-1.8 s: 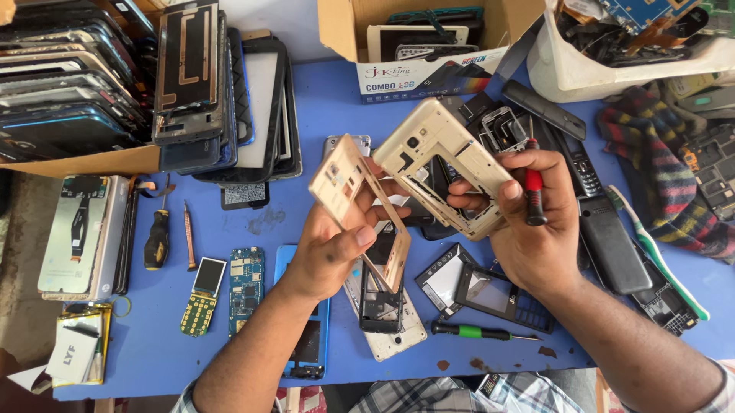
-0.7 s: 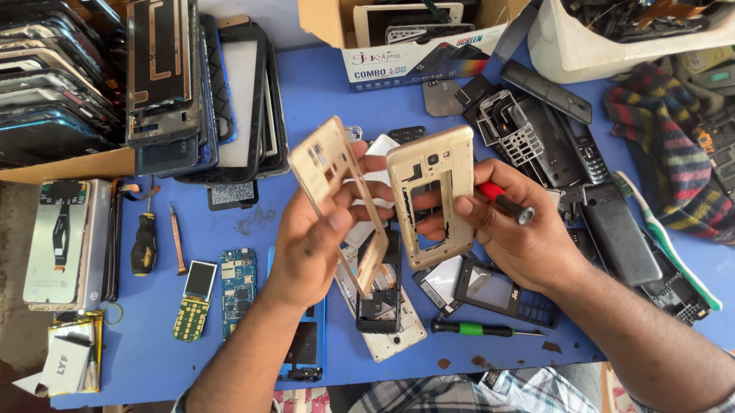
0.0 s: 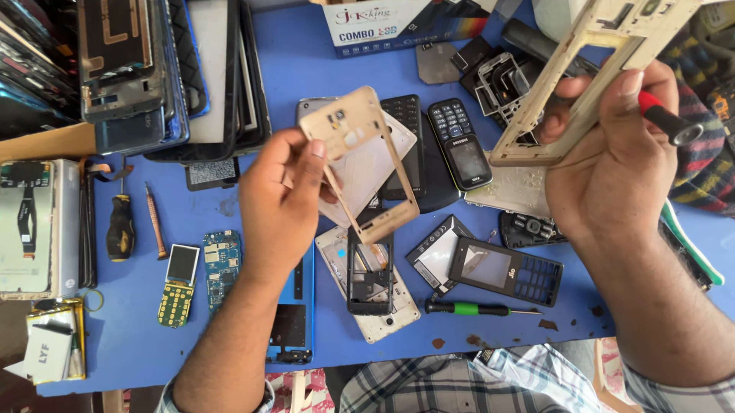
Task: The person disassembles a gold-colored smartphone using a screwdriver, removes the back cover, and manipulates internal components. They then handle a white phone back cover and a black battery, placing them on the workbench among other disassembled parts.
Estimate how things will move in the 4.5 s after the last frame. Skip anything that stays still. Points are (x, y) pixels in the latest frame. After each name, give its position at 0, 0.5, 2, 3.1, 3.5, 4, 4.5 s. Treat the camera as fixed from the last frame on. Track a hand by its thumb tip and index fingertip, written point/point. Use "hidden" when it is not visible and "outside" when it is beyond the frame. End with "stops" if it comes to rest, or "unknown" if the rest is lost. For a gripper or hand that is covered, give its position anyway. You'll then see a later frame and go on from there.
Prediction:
pale gold phone chassis with camera lens: (591, 69) (555, 100) (428, 180) (411, 173) (418, 184) (432, 178) (436, 178)
rose-gold hollow phone frame: (359, 164) (343, 184) (336, 168) stops
red and black screwdriver: (657, 112) (630, 129) (490, 190) (523, 172) (489, 189) stops
left hand: (320, 147)/(327, 144) (312, 140)/(302, 110) (407, 227)/(406, 203) (387, 200)/(395, 188) (396, 210)/(401, 200) (401, 235)/(391, 216) (401, 222)/(391, 214)
right hand: (635, 84)/(614, 91) (602, 102)/(582, 110) (453, 183)/(449, 176) (489, 158)/(474, 153) (451, 195)/(444, 177) (454, 180)/(452, 182) (462, 181)/(458, 175)

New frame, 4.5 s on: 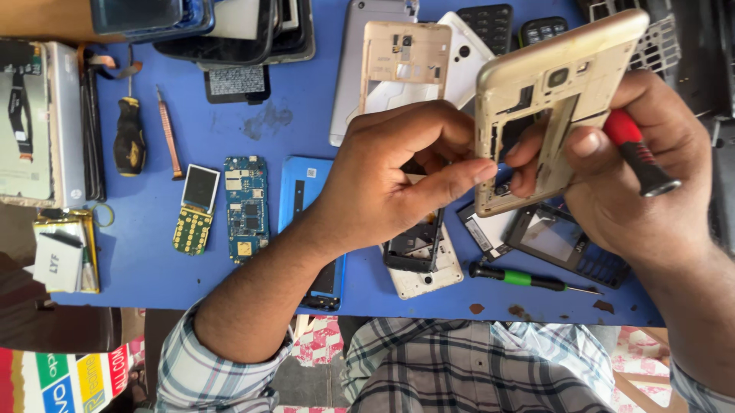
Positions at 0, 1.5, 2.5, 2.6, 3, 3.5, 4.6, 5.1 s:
pale gold phone chassis with camera lens: (549, 117) (499, 137) (524, 126) (526, 128) (506, 159) (514, 194) (559, 171) (542, 170)
red and black screwdriver: (630, 143) (592, 157) (617, 139) (619, 138) (652, 109) (622, 152) (707, 122) (711, 134)
left hand: (486, 171)/(470, 158) (473, 152)/(473, 74) (482, 161)/(486, 112) (479, 163)/(486, 115) (496, 180)/(504, 147) (502, 230)/(526, 187) (489, 210)/(499, 163) (498, 210)/(494, 173)
right hand: (585, 126)/(578, 117) (548, 156)/(534, 143) (566, 128)/(547, 126) (570, 129)/(548, 127) (585, 138)/(606, 51) (529, 220)/(545, 165) (615, 192)/(637, 148) (587, 187)/(610, 155)

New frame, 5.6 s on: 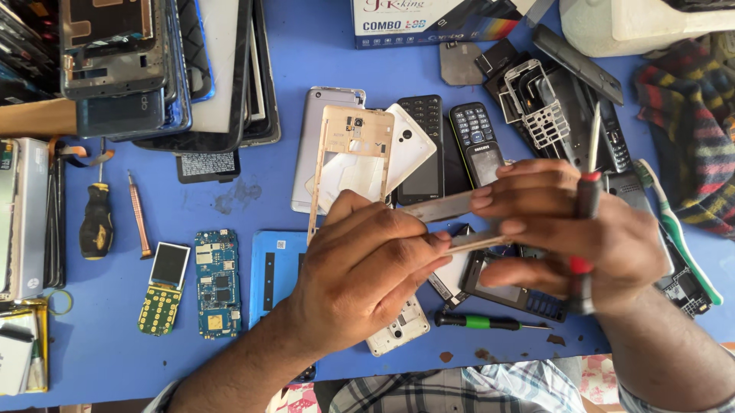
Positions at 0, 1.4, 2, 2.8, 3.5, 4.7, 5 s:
pale gold phone chassis with camera lens: (459, 239) (460, 255) (437, 230) (456, 191) (451, 194) (458, 227) (446, 227)
red and black screwdriver: (586, 224) (570, 253) (542, 222) (570, 201) (580, 194) (574, 231) (553, 230)
left hand: (451, 263)/(440, 250) (455, 295)/(446, 241) (432, 235)/(424, 219) (411, 231)/(369, 155) (444, 260)/(458, 259) (437, 252)/(441, 248) (447, 258)/(449, 250)
right hand: (483, 281)/(518, 225) (483, 270)/(499, 240) (477, 236)/(488, 221) (513, 202)/(514, 189) (548, 192)/(518, 186) (479, 266)/(503, 236) (462, 270)/(482, 237)

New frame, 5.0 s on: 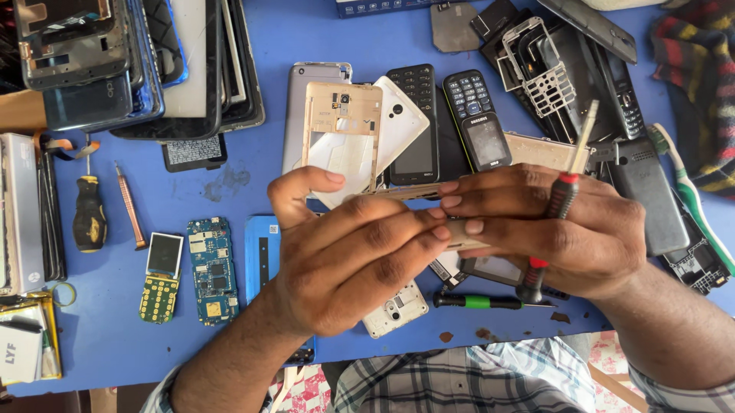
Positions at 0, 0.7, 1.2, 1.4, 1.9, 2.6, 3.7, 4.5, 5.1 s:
pale gold phone chassis with camera lens: (442, 216) (468, 178) (425, 250) (421, 260) (468, 182) (472, 187) (471, 221) (468, 197) (462, 211)
rose-gold hollow phone frame: (341, 147) (332, 165) (397, 222) (395, 249) (419, 198) (465, 174) (462, 211) (462, 184) (457, 201)
red and black screwdriver: (557, 216) (619, 190) (565, 202) (503, 205) (571, 145) (576, 134) (641, 193) (625, 166) (637, 187)
left hand: (443, 248)/(445, 240) (315, 147)/(287, 121) (400, 230)/(406, 206) (423, 242)/(426, 221) (331, 183)/(410, 165) (384, 195)/(430, 142) (437, 252)/(446, 196) (408, 235)/(425, 177) (411, 247)/(408, 200)
right hand: (460, 260)/(480, 225) (494, 194)/(534, 187) (498, 240)/(506, 216) (467, 238)/(469, 232) (506, 163)/(517, 159) (499, 159)/(529, 131) (506, 226)/(557, 196) (552, 189)/(556, 148) (568, 210)/(562, 167)

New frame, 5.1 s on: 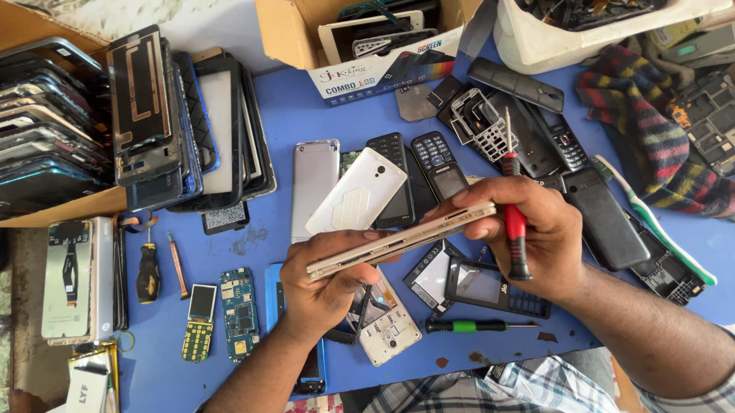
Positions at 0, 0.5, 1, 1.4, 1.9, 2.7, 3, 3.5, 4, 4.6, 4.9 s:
pale gold phone chassis with camera lens: (402, 243) (404, 261) (401, 265) (399, 258) (393, 239) (396, 245) (407, 244) (421, 220) (414, 216) (421, 202) (439, 191)
rose-gold hollow phone frame: (400, 236) (401, 254) (398, 258) (397, 253) (388, 226) (392, 235) (400, 229) (413, 212) (406, 208) (348, 187) (345, 184)
red and black screwdriver: (513, 206) (519, 219) (501, 215) (505, 217) (495, 216) (493, 201) (486, 195) (498, 183) (491, 205) (508, 189) (520, 178)
left hand: (372, 276)/(370, 242) (374, 287)/(374, 252) (378, 292)/(375, 253) (373, 294)/(376, 247) (342, 263)/(357, 219) (378, 272)/(366, 238) (395, 271)/(374, 251) (417, 267)/(424, 240) (419, 270)/(367, 187) (372, 238)/(324, 174) (369, 225)/(317, 169)
right hand: (470, 230)/(463, 201) (469, 241)/(471, 217) (453, 253)/(446, 222) (454, 249)/(455, 221) (461, 235)/(448, 197) (454, 210)/(439, 193) (457, 191)/(434, 162) (465, 174)/(441, 139) (448, 209)/(441, 156) (467, 178)/(456, 139) (486, 159)/(477, 135)

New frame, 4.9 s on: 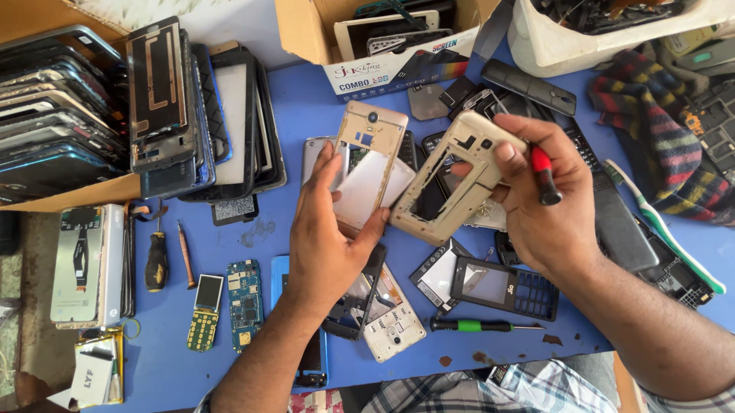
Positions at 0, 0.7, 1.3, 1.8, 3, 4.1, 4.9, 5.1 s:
pale gold phone chassis with camera lens: (457, 179) (431, 235) (486, 147) (485, 141) (403, 217) (309, 182) (406, 177) (403, 185)
rose-gold hollow phone frame: (362, 170) (370, 171) (370, 171) (371, 173) (416, 182) stops
red and black screwdriver: (541, 166) (502, 200) (547, 176) (544, 167) (478, 223) hidden (465, 222) (465, 228)
left hand: (384, 213)/(335, 154) (410, 245)/(406, 226) (345, 209)/(348, 203) (378, 222)/(335, 164) (337, 191)/(343, 192) (309, 220)/(321, 211) (372, 252)/(376, 234) (374, 252)/(375, 244)
right hand: (506, 147)/(497, 123) (458, 199)/(446, 165) (510, 165)/(507, 156) (515, 152)/(504, 147) (438, 225)/(443, 212) (498, 185)/(469, 168) (429, 214)/(430, 211) (424, 218)/(427, 215)

